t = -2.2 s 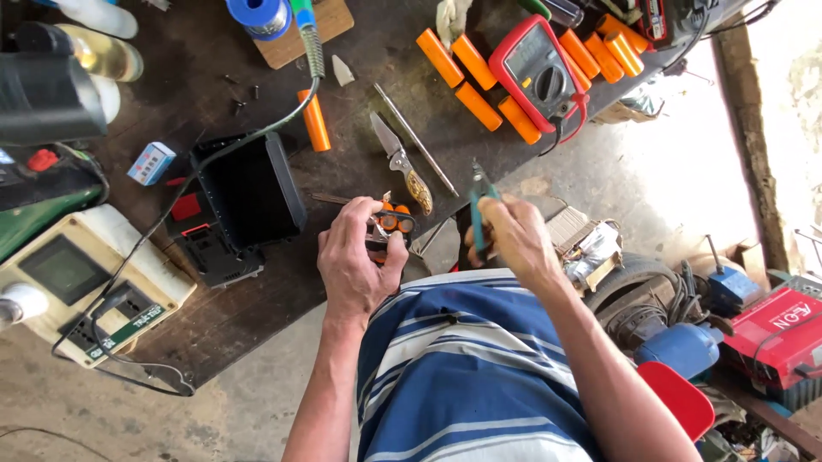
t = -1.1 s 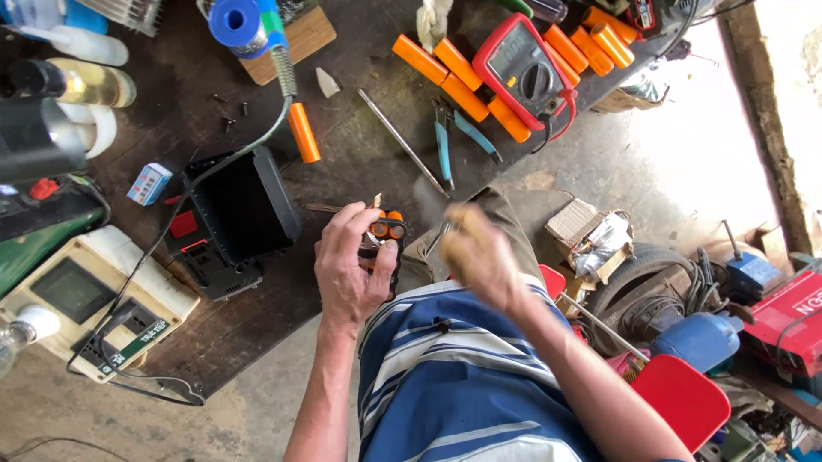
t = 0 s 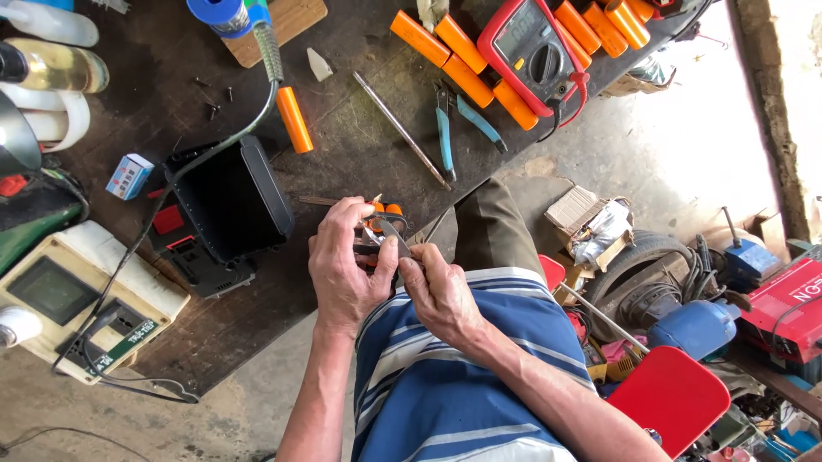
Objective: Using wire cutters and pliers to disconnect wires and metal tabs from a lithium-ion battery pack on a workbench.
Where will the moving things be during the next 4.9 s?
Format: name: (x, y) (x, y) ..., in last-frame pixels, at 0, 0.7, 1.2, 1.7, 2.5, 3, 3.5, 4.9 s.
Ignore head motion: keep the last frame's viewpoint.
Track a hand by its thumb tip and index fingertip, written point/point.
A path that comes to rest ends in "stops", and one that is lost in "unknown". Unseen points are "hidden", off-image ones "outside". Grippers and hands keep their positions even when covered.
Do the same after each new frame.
blue-handled wire cutters: (459, 123) (459, 123) (459, 123) (459, 123) (459, 123) (466, 121) (463, 143) (443, 245)
folding knife with patterned handle: (408, 254) (408, 248) (415, 240) (412, 232) (426, 206) (417, 126) stops
right hand: (409, 260)/(408, 267) (402, 258)/(412, 263) (411, 247)/(426, 253) (413, 242)/(434, 243) (431, 225)/(438, 202) (452, 125)/(466, 118) (471, 165)/(484, 164) (438, 254)/(455, 263)

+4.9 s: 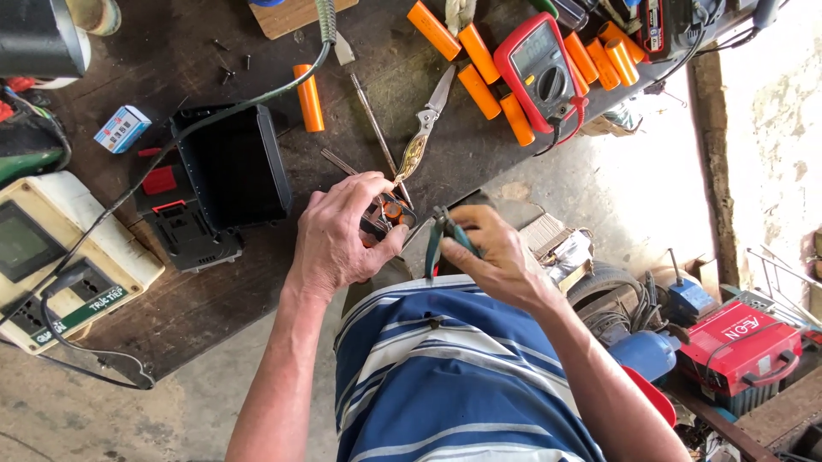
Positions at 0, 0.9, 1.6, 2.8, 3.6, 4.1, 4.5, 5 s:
battery pack with orange cells: (380, 217) (377, 214) (384, 210) (387, 213) (389, 212) (387, 221) (385, 219) (383, 249)
blue-handled wire cutters: (444, 236) (421, 237) (430, 237) (419, 218) (538, 240) (485, 174) (485, 121) (483, 128)
left hand: (411, 230)/(392, 188) (414, 226)/(391, 187) (418, 224)/(393, 186) (416, 224)/(394, 184) (410, 225)/(395, 189) (430, 251)/(366, 196) (420, 234)/(367, 199) (413, 272)/(367, 231)
right hand: (440, 244)/(451, 257) (418, 214)/(430, 254) (422, 217)/(431, 253) (413, 212)/(437, 256) (527, 244)/(540, 269) (477, 185)/(494, 191) (443, 158)/(452, 154) (409, 233)/(405, 199)

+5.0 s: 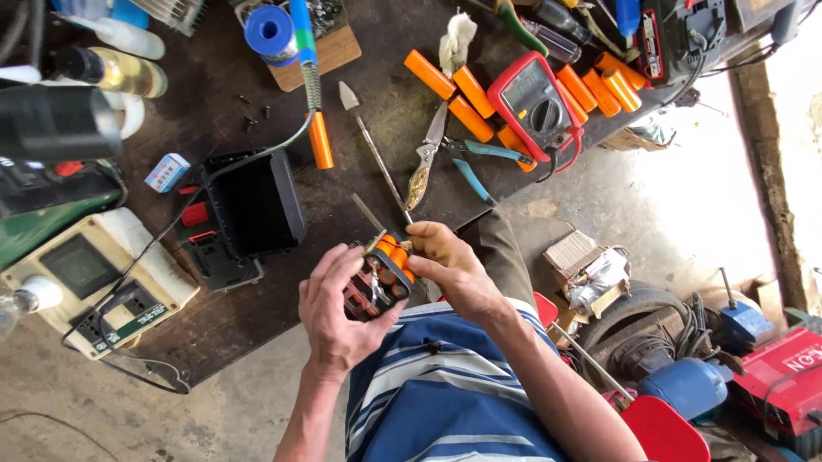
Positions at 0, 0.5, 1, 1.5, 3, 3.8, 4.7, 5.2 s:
battery pack with orange cells: (379, 276) (389, 282) (390, 280) (390, 276) (359, 246) stops
blue-handled wire cutters: (477, 162) (477, 162) (477, 162) (477, 162) (458, 210) (402, 276) (396, 272) (396, 268)
left hand: (405, 299)/(360, 261) (411, 303)/(371, 263) (418, 294)/(395, 275) (415, 291)/(395, 272) (385, 264)/(374, 244) (391, 261)/(357, 210) stops
right hand: (405, 261)/(404, 228) (418, 256)/(421, 245) (418, 252)/(430, 249) (416, 250)/(428, 248) (455, 227)/(465, 182) (401, 266)/(393, 294) (389, 261)/(384, 297) (393, 258)/(386, 300)

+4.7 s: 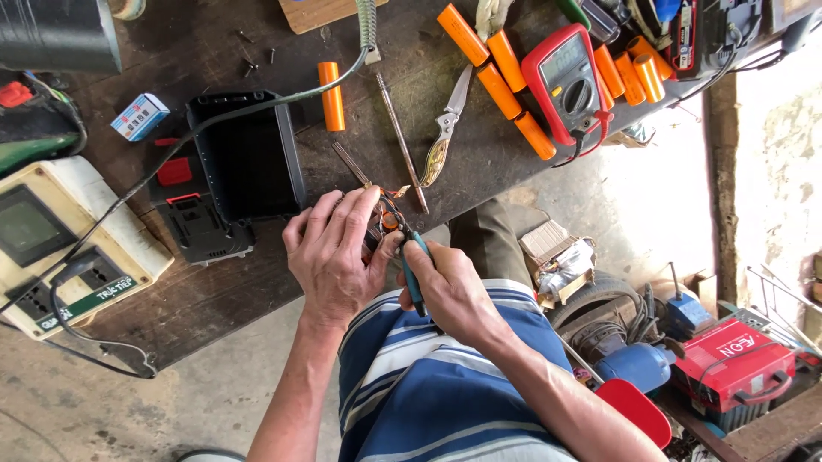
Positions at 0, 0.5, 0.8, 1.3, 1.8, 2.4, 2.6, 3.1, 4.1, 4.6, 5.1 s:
blue-handled wire cutters: (412, 255) (413, 251) (413, 250) (418, 241) (427, 239) (427, 223) (431, 221) (448, 236) (441, 228) (426, 220) (494, 248)
left hand: (406, 238)/(378, 186) (409, 237)/(377, 188) (410, 239)/(377, 188) (417, 237)/(380, 186) (415, 232)/(377, 188) (418, 232)/(379, 189) (416, 232)/(379, 189) (417, 234)/(378, 190) (398, 227)/(379, 188) (401, 221)/(379, 188) (405, 226)/(378, 189)
right hand: (405, 243)/(396, 282) (410, 240)/(398, 285) (410, 240)/(399, 284) (407, 257)/(417, 279) (415, 231)/(428, 280) (415, 225)/(446, 257) (415, 218)/(450, 250) (439, 250)/(456, 245) (416, 227)/(449, 267) (405, 218)/(453, 261) (484, 213)/(475, 259)

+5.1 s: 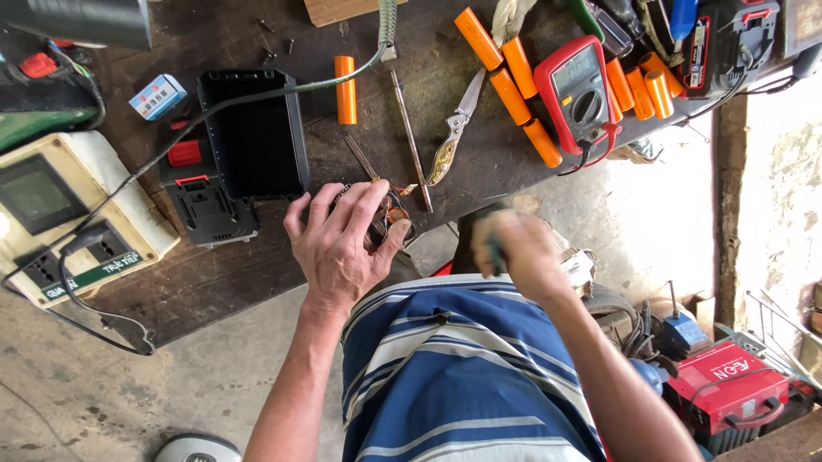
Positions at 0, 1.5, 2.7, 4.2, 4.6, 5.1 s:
blue-handled wire cutters: (495, 250) (412, 246) (415, 235) (511, 201) (520, 153) (492, 139)
left hand: (409, 222)/(385, 183) (408, 226)/(393, 176) (408, 222)/(393, 177) (415, 229)/(393, 179) (422, 235)/(388, 177) (417, 235)/(384, 182)
right hand: (487, 216)/(475, 260) (404, 232)/(397, 272) (406, 233)/(391, 280) (507, 187)/(485, 219) (507, 161)/(537, 148) (464, 151)/(470, 144)

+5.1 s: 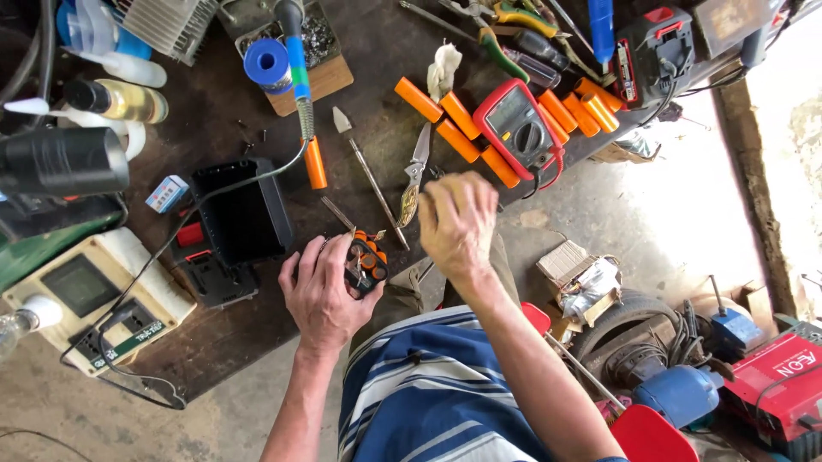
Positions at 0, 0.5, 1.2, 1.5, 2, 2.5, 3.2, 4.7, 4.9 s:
battery pack with orange cells: (362, 262) (345, 270) (365, 281) (366, 279) (366, 275) (361, 274) (347, 263) (341, 268) (338, 266)
blue-handled wire cutters: (443, 181) (457, 191) stops
left hand: (388, 276)/(349, 235) (377, 279)/(323, 246) (382, 294)/(342, 260) (385, 289)/(344, 254) (387, 287)/(344, 248) (384, 293)/(357, 264) (376, 285)/(337, 247) (358, 282)/(359, 288) (360, 275)/(361, 278)
right hand: (424, 194)/(428, 187) (389, 237)/(389, 211) (371, 307)/(381, 250) (373, 301)/(386, 250) (372, 291)/(387, 251) (367, 283)/(388, 248) (360, 276)/(378, 268) (539, 54)/(544, 37) (489, 47)/(506, 38)

